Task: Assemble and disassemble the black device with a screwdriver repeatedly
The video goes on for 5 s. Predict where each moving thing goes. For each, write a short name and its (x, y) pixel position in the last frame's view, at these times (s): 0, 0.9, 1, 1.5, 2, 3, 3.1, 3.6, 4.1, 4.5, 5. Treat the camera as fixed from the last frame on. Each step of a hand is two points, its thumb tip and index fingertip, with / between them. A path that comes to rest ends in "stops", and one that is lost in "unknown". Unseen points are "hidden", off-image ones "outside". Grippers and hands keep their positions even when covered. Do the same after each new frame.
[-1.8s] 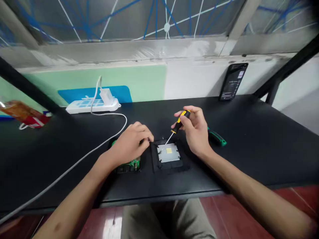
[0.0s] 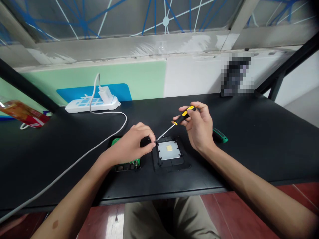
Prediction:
yellow and black screwdriver: (181, 118) (181, 116) (183, 116) (181, 120) (178, 123) (162, 127) (159, 124) (160, 126) (164, 126) (165, 123) (165, 128)
left hand: (154, 143)/(153, 146) (152, 141)/(152, 142) (152, 142)/(154, 139) (157, 174)/(163, 142) (158, 176)/(163, 142) (161, 176)/(164, 139) stops
right hand: (187, 110)/(193, 106) (187, 107)/(193, 104) (188, 106)/(195, 103) (183, 114)/(191, 104) (181, 118)/(189, 107) (164, 129)/(162, 106) (158, 130)/(156, 109) (161, 127)/(154, 109) (170, 126)/(165, 111) (163, 128)/(163, 108) (171, 132)/(163, 112)

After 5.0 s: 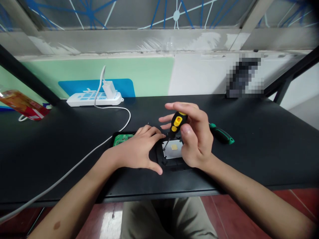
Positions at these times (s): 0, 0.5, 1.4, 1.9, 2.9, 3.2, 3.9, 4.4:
right hand: (182, 129)/(176, 107) (166, 131)/(176, 109) (182, 124)/(178, 104) (173, 131)/(181, 110) (176, 127)/(175, 108) (183, 129)/(176, 112) (186, 131)/(177, 112) (170, 135)/(175, 116)

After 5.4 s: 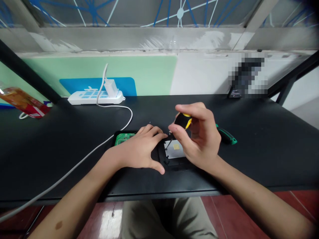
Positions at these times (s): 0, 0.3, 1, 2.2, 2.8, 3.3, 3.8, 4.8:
yellow and black screwdriver: (181, 122) (180, 125) (180, 124) hidden (179, 126) (181, 126) hidden (204, 120)
right hand: (172, 129)/(178, 108) (185, 129)/(177, 109) (184, 128)/(181, 109) (171, 133)/(179, 117) (174, 131)/(178, 114) (171, 129)/(176, 113) (172, 132)/(177, 119) (197, 119)/(195, 109)

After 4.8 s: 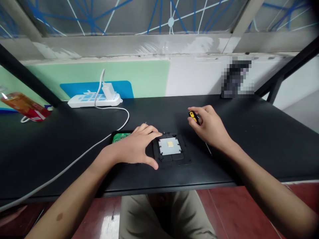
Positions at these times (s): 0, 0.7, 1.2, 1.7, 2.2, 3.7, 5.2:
yellow and black screwdriver: (195, 118) (190, 124) (196, 125) (199, 124) stops
green circuit board: (120, 137) (120, 137) (120, 137) (127, 148) (139, 158) (154, 148) (153, 146)
black plastic case shell: (114, 134) (114, 134) (114, 134) (124, 150) (136, 160) (151, 150) (150, 151)
black cover with silver metal plate: (170, 147) (170, 147) (170, 147) (169, 148) (180, 146) stops
left hand: (160, 169)/(164, 136) (161, 169)/(165, 136) (153, 169)/(152, 130) (120, 163)/(123, 127) (131, 181)/(134, 136) (148, 168)/(148, 130) (147, 168)/(145, 129)
right hand: (190, 119)/(188, 109) (185, 124)/(185, 116) (179, 126)/(181, 118) (169, 157)/(163, 140) (182, 152)/(178, 140) (172, 166)/(166, 143) (171, 153)/(158, 129)

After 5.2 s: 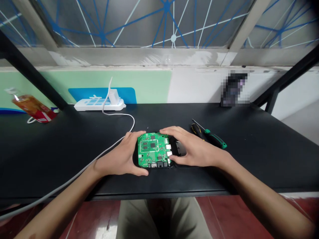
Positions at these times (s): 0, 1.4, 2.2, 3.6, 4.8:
green circuit board: (154, 150) (160, 133) (158, 135) stops
left hand: (148, 173)/(147, 134) (153, 149)/(154, 115) (151, 151)/(148, 118) (151, 151)/(149, 118) (153, 148)/(154, 115)
right hand: (172, 158)/(160, 134) (176, 142)/(173, 117) (167, 160)/(168, 116) (165, 153)/(170, 111) (160, 156)/(165, 114)

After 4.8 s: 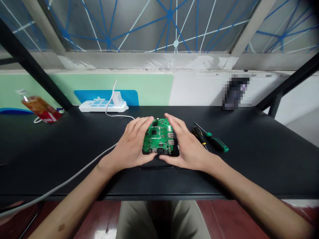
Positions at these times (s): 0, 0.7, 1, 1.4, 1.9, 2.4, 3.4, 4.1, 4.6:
green circuit board: (159, 137) (155, 140) (156, 142) (155, 138) (160, 130) (159, 137) (157, 138) (157, 138) (152, 132)
left hand: (155, 150)/(157, 118) (164, 165)/(151, 112) (165, 171)/(150, 112) (161, 164)/(145, 109) (155, 145)/(139, 107) (157, 157)/(150, 114) (154, 153)/(151, 118) (156, 154)/(159, 121) (157, 154)/(144, 110)
right hand: (162, 158)/(167, 117) (160, 168)/(169, 114) (161, 168)/(169, 114) (164, 162)/(174, 111) (166, 149)/(179, 108) (168, 156)/(174, 112) (168, 156)/(174, 112) (162, 156)/(167, 114) (163, 162)/(172, 112)

